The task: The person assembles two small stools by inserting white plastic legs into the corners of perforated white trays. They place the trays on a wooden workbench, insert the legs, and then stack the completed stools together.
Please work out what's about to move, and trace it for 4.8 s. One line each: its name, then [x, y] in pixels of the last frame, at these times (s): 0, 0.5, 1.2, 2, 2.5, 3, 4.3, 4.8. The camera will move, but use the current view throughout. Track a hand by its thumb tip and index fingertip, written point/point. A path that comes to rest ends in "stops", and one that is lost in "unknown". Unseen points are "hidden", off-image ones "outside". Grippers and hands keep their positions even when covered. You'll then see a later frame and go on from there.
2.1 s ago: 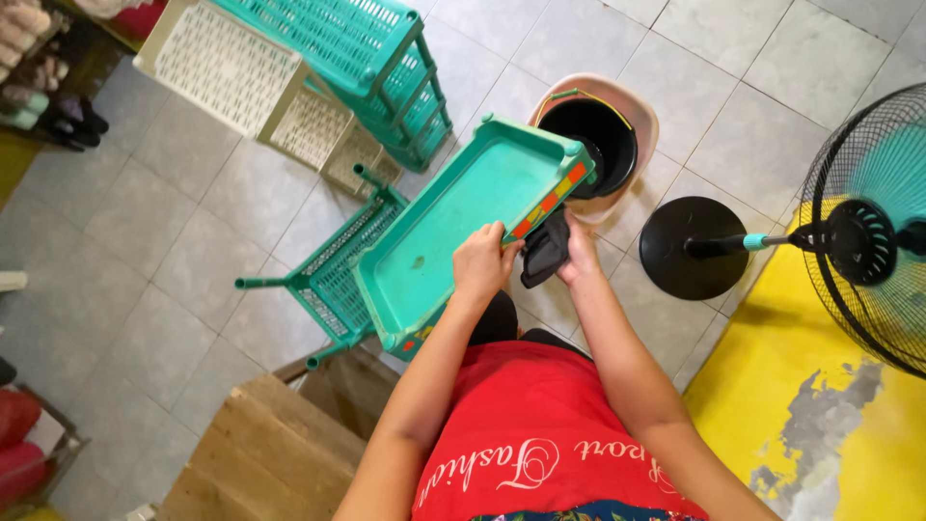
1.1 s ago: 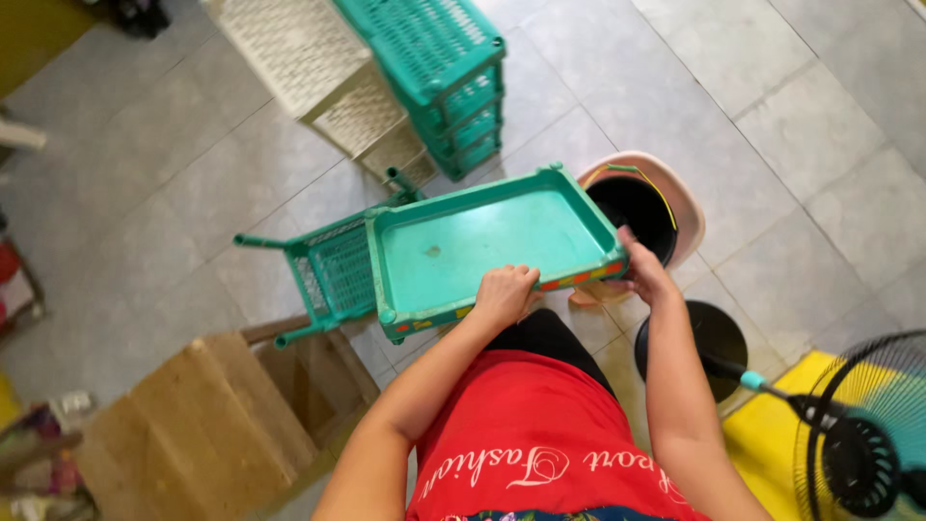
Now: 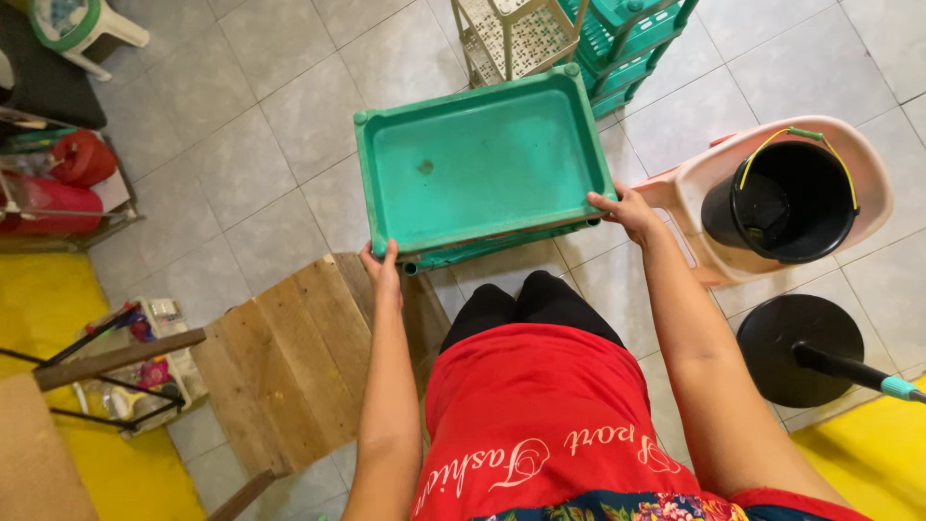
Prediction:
solid green plastic tray: [482, 166] [479, 176] [476, 180] [484, 192] [482, 184] [465, 189] [449, 171] [459, 170]
left hand: [391, 242]/[373, 239] [402, 261]/[388, 254] [406, 262]/[391, 257] [407, 258]/[374, 269] [440, 227]/[410, 230] [494, 283]/[461, 275] [562, 220]/[558, 170] [548, 238]/[541, 244]
right hand: [592, 197]/[594, 181] [584, 216]/[592, 190] [580, 220]/[591, 202] [576, 224]/[592, 225] [545, 264]/[552, 265] [581, 188]/[580, 187] [571, 209]/[570, 191] [558, 187]/[566, 184]

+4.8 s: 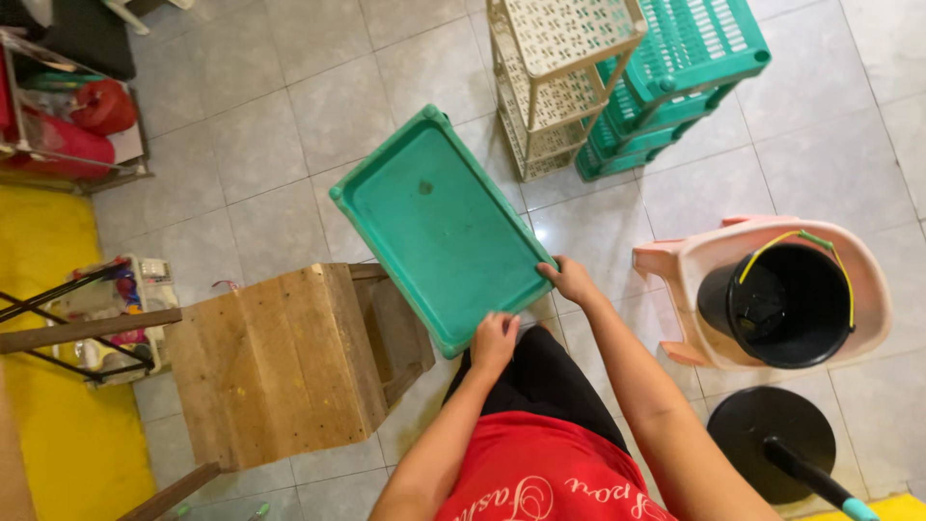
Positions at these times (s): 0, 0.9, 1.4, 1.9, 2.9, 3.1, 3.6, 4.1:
solid green plastic tray: [441, 232] [448, 224] [465, 219] [455, 225] [454, 227] [463, 227] [469, 226] [486, 253]
left hand: [517, 319]/[510, 321] [426, 310]/[389, 308] [400, 300]/[361, 284] [551, 283]/[552, 248] [549, 278]/[548, 250] [452, 307]/[418, 289] [428, 317]/[391, 303] [418, 295]/[377, 284]
right hand: [537, 266]/[548, 260] [511, 258]/[534, 262] [574, 185]/[579, 190] [585, 265]/[579, 243] [590, 247]/[583, 243] [578, 256]/[586, 235] [585, 250]/[606, 218] [557, 333]/[584, 325]

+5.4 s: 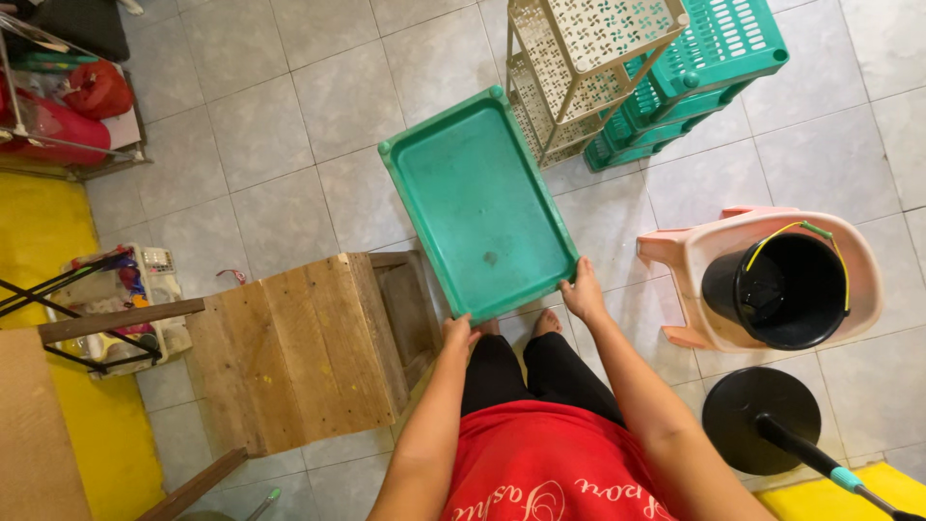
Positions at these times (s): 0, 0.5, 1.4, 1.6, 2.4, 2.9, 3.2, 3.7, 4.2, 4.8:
solid green plastic tray: [479, 205] [435, 152] [418, 128] stops
white perforated tray: [613, 26] [613, 26] [613, 26] [613, 26] [607, 80] [634, 113] [637, 183] [633, 338] [583, 375] [532, 371]
white tiered plastic rack: [564, 94] [564, 94] [564, 94] [564, 94] [568, 166] hidden hidden hidden hidden [522, 289]
left hand: [470, 307]/[461, 309] [430, 265]/[404, 256] [401, 202]/[356, 211] [465, 192]/[451, 181] [553, 171]/[550, 168] [553, 211]/[549, 205] [553, 254]/[549, 246] [556, 347]/[550, 333] [496, 358]/[476, 340] [518, 369]/[509, 353]
right hand: [559, 277]/[584, 248] [518, 240]/[535, 207] [492, 183]/[494, 154] [562, 168]/[561, 159] [648, 141]/[649, 138] [656, 189]/[656, 183] [657, 242]/[660, 233] [658, 334]/[657, 312] [579, 382]/[587, 353] [517, 368]/[519, 362]

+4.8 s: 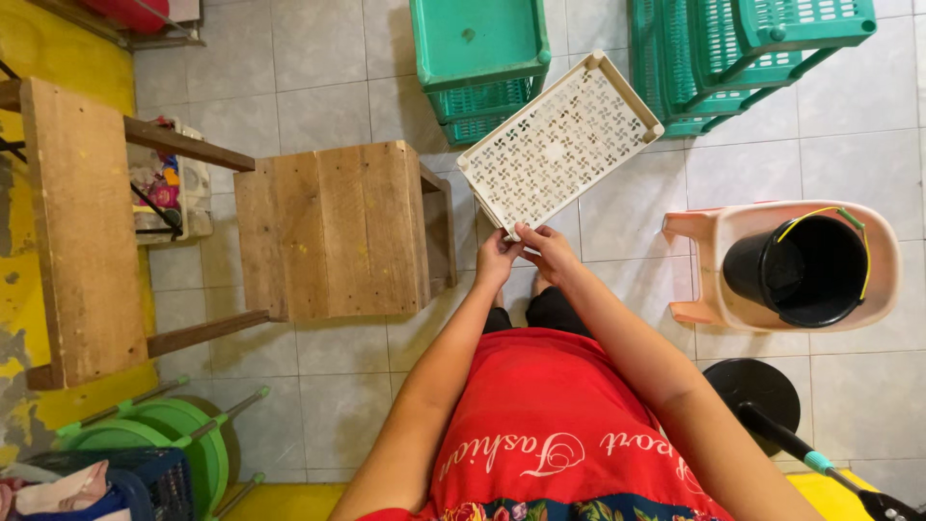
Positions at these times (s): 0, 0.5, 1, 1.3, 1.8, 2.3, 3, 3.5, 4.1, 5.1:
white perforated tray: [558, 148] [566, 151] [575, 166] stops
white tiered plastic rack: [535, 181] [544, 175] [542, 205] [545, 204] [544, 204] hidden hidden hidden hidden [551, 209]
left hand: [519, 242]/[513, 228] [512, 240]/[510, 228] [474, 207]/[474, 199] [483, 201]/[497, 201] [494, 214]/[498, 198] [493, 222]/[493, 212] [500, 228]/[497, 219] [491, 214]/[509, 220] [502, 211]/[522, 215] [483, 203]/[513, 213]
right hand: [522, 226]/[522, 231] [520, 226]/[517, 229] [546, 249]/[543, 253] [581, 233]/[600, 232] [582, 233]/[581, 252] [497, 223]/[491, 204] [503, 230]/[500, 217] [502, 238]/[497, 220] [488, 217]/[507, 228] [598, 208]/[597, 218]

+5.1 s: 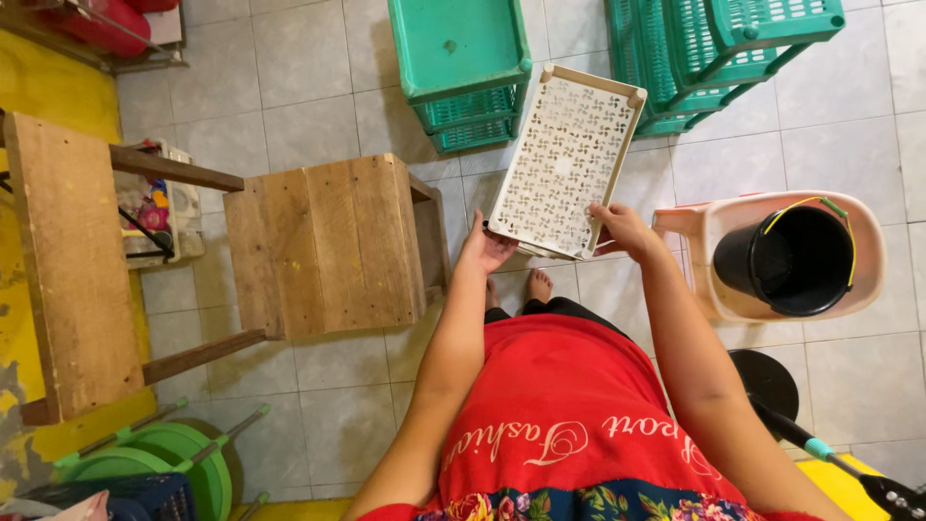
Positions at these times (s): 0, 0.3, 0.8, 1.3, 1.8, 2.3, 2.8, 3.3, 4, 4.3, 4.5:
white perforated tray: [566, 164] [557, 150] [544, 159] [549, 170] [533, 171] [523, 163] [519, 167] stops
white tiered plastic rack: [547, 210] [531, 195] [531, 205] [532, 215] hidden hidden hidden hidden hidden hidden hidden
left hand: [477, 206]/[508, 215] [481, 222]/[511, 235] [495, 228]/[511, 234] [440, 184]/[459, 180] [504, 238]/[495, 231] [487, 236]/[482, 235] [553, 250]/[557, 241] [561, 255]/[560, 243] [556, 261]/[555, 253] [544, 265]/[543, 256] [458, 251]/[467, 251]
right hand: [593, 206]/[591, 216] [570, 197]/[555, 207] [637, 117]/[651, 104] [606, 239]/[599, 243] [586, 240]/[601, 245] [564, 237]/[562, 245] [551, 244]/[557, 249] [552, 247]/[551, 251] [552, 250]/[550, 257] [548, 251]/[549, 255] [548, 251]/[558, 252]

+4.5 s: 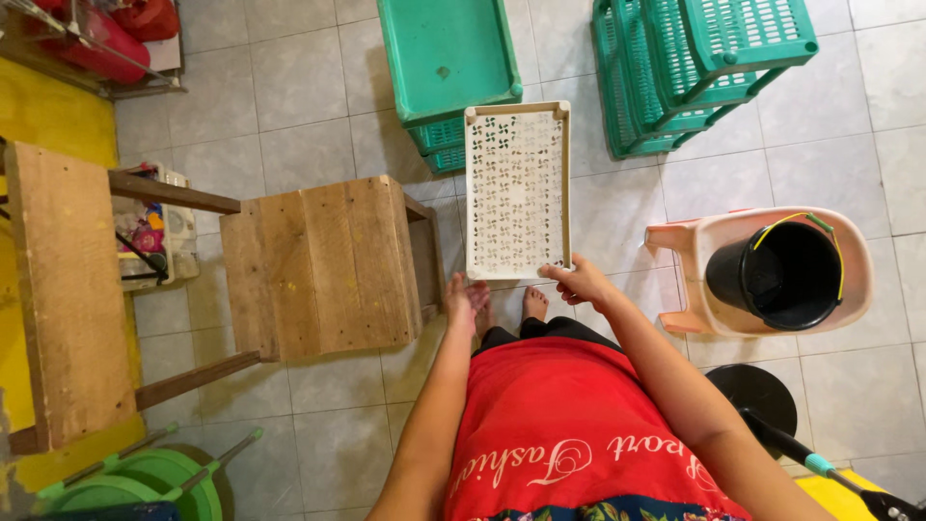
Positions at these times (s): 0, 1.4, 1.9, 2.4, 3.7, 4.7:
white perforated tray: [518, 191] [532, 191] [539, 190] [523, 204] [332, 258] [322, 233]
white tiered plastic rack: hidden [497, 206] [495, 209] [491, 197] [471, 225] [471, 225]
left hand: [456, 270]/[465, 269] [489, 268]/[495, 271] [498, 265]/[512, 262] [488, 256]/[504, 257] [351, 302]/[332, 302] [375, 264]/[374, 265]
right hand: [544, 268]/[554, 269] [481, 285]/[504, 268] [488, 268]/[506, 275] [464, 268]/[486, 273] [397, 262]/[414, 246] [458, 310]/[460, 307]

